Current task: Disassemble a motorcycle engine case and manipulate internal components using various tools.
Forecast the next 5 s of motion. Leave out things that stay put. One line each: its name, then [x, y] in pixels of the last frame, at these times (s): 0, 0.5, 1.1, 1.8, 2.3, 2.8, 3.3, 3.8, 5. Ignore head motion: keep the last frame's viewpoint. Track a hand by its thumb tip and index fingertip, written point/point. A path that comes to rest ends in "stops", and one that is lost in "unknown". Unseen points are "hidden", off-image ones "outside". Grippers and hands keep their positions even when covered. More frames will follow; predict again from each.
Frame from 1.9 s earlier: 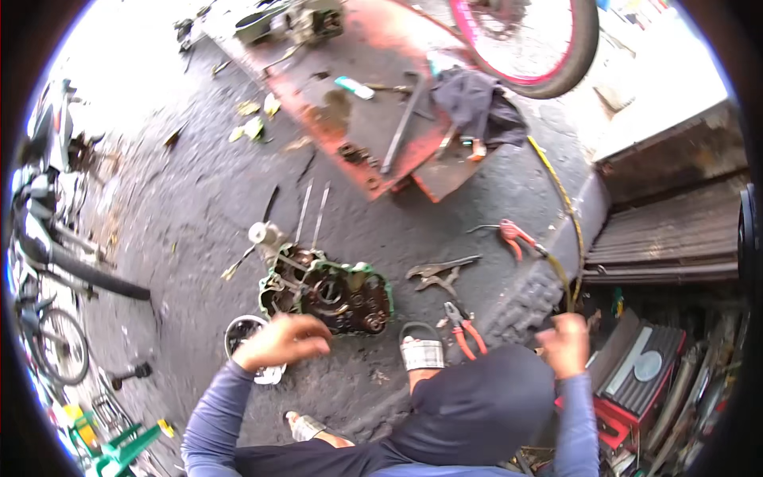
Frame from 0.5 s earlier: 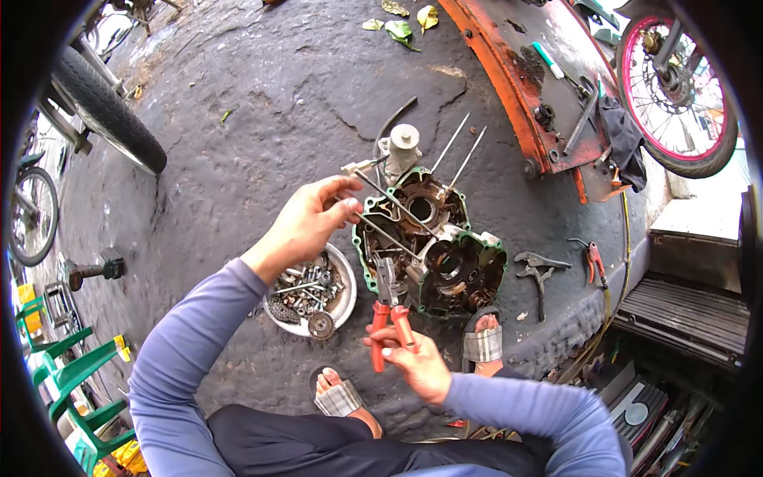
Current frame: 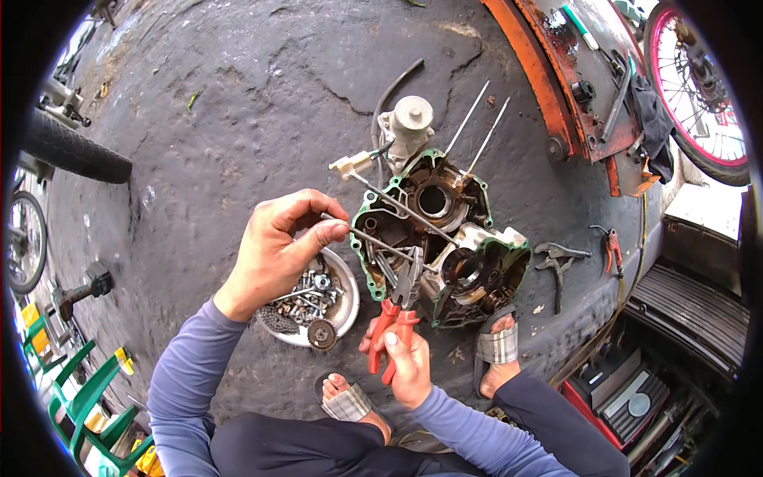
red-handled combination pliers: [399, 308] [435, 308] [388, 314] [399, 316] [409, 319] [609, 321] [565, 309] [575, 305] [575, 305]
left hand: [342, 227]/[341, 219] [340, 232]/[338, 217] [389, 255]/[408, 239] [347, 228]/[345, 214] [348, 226]/[344, 213] [293, 438]/[309, 396] [325, 296]/[315, 283] [312, 254]/[306, 239] [313, 297]/[306, 286]
right hand: [387, 336]/[376, 337] [452, 311]/[434, 322] [378, 342]/[367, 337] [399, 347]/[385, 339] [414, 342]/[396, 327] [595, 336]/[595, 316] [588, 301]/[561, 295] [566, 326]/[541, 355] [546, 276]/[558, 245]

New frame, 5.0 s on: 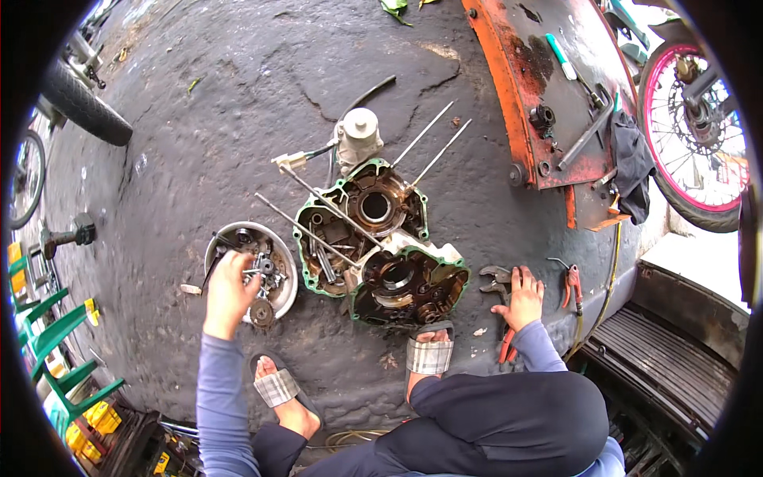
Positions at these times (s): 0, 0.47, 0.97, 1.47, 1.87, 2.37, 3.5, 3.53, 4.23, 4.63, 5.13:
steel locking pliers: [501, 283] [538, 272] [358, 257] [355, 272] [368, 302] [363, 300] [326, 301] [326, 301] [317, 294] [311, 301] [326, 301]
left hand: [262, 277]/[258, 266] [469, 418]/[481, 387] [353, 217]/[371, 202] [373, 255]/[380, 228] [359, 251]/[362, 238] [266, 232]/[250, 212] [278, 210]/[276, 198] [278, 210]/[276, 198] [279, 209]/[279, 195] [276, 209]/[281, 195] [270, 217]/[269, 206]
right hand: [498, 304]/[515, 275] [525, 275]/[540, 248] [467, 309]/[483, 284] [469, 310]/[432, 309] [415, 375]/[366, 345] [426, 391]/[368, 342] [287, 350]/[313, 303] [286, 348]/[313, 302] [276, 342]/[307, 296] [318, 388]/[317, 330] [339, 393]/[328, 337]

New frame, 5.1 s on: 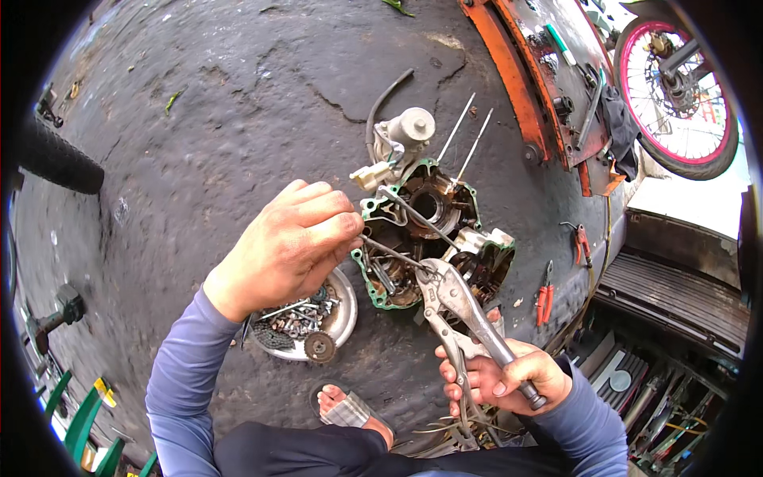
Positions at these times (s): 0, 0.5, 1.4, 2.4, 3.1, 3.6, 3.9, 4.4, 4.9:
steel locking pliers: [461, 320] [455, 318] [418, 322] [407, 311] [412, 320] [420, 315] [416, 329] [396, 323] [391, 315]
left hand: [352, 245]/[356, 232] [349, 243]/[344, 236] [355, 239]/[348, 234] [355, 240]/[346, 233] [391, 323]/[392, 298] [409, 341]/[411, 336] [408, 347]/[408, 326] [356, 274]/[350, 240] [341, 244]/[350, 231]
right hand: [482, 400]/[432, 352] [476, 397]/[423, 350] [398, 409]/[383, 339] [373, 386]/[379, 327] [405, 396]/[384, 353] [417, 406]/[372, 360] [387, 411]/[362, 357] [359, 388]/[352, 339] [354, 381]/[348, 335]

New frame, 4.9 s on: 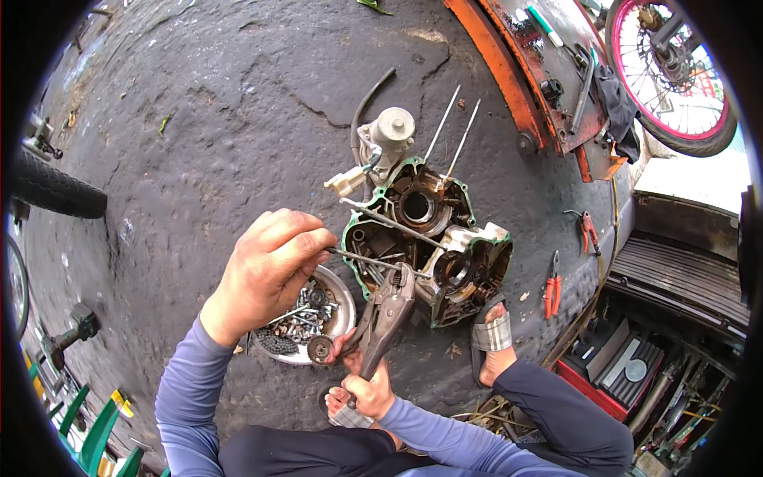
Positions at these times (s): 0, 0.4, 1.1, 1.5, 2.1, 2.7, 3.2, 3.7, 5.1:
steel locking pliers: [386, 317] [423, 327] [400, 323] [400, 323] [393, 319] [397, 328] [422, 331] [529, 316] [510, 281]
left hand: [320, 253]/[326, 240] [323, 256]/[322, 247] [332, 251]/[324, 249] [334, 246]/[318, 251] [332, 234]/[305, 248] [317, 255]/[323, 240] [320, 252]/[318, 244] [319, 245]/[302, 247] [316, 238]/[289, 269]
right hand: [353, 384]/[344, 339] [433, 411]/[398, 380] [373, 403]/[360, 359] [371, 399]/[362, 362] [364, 396]/[354, 357] [385, 409]/[366, 368] [448, 422]/[392, 388] [558, 376]/[523, 354] [529, 329]/[496, 306]

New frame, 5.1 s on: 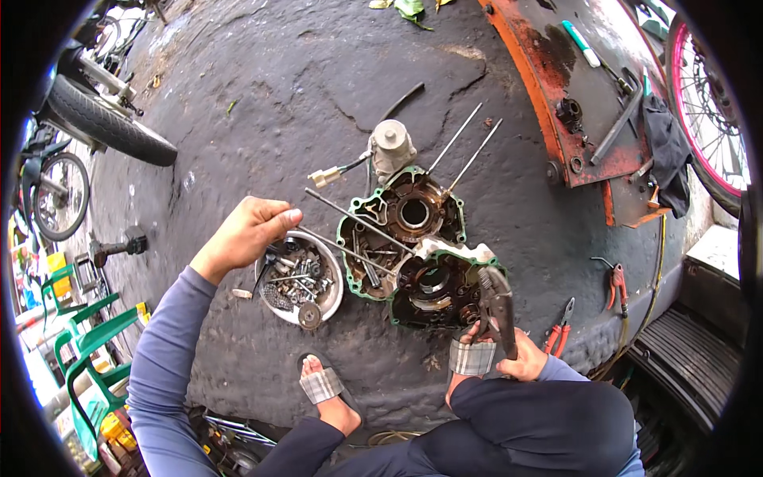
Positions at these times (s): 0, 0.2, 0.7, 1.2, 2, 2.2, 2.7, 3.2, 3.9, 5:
steel locking pliers: [496, 310] [512, 300] [525, 285] [536, 281] [545, 279] [543, 279] [548, 282] stops
left hand: [302, 215]/[279, 233] [304, 214]/[277, 232] [310, 214]/[290, 224] [314, 217]/[299, 217] [312, 217]/[307, 212] [312, 215]/[300, 216] [309, 213]/[318, 196] [312, 213]/[301, 212] [312, 208]/[293, 230] [310, 214]/[290, 216]
right hand: [499, 366]/[475, 330] [509, 355]/[486, 318] [521, 348]/[500, 301] [533, 348]/[510, 300] [537, 343]/[518, 297] [538, 343]/[518, 298] [542, 345]/[522, 300] stops

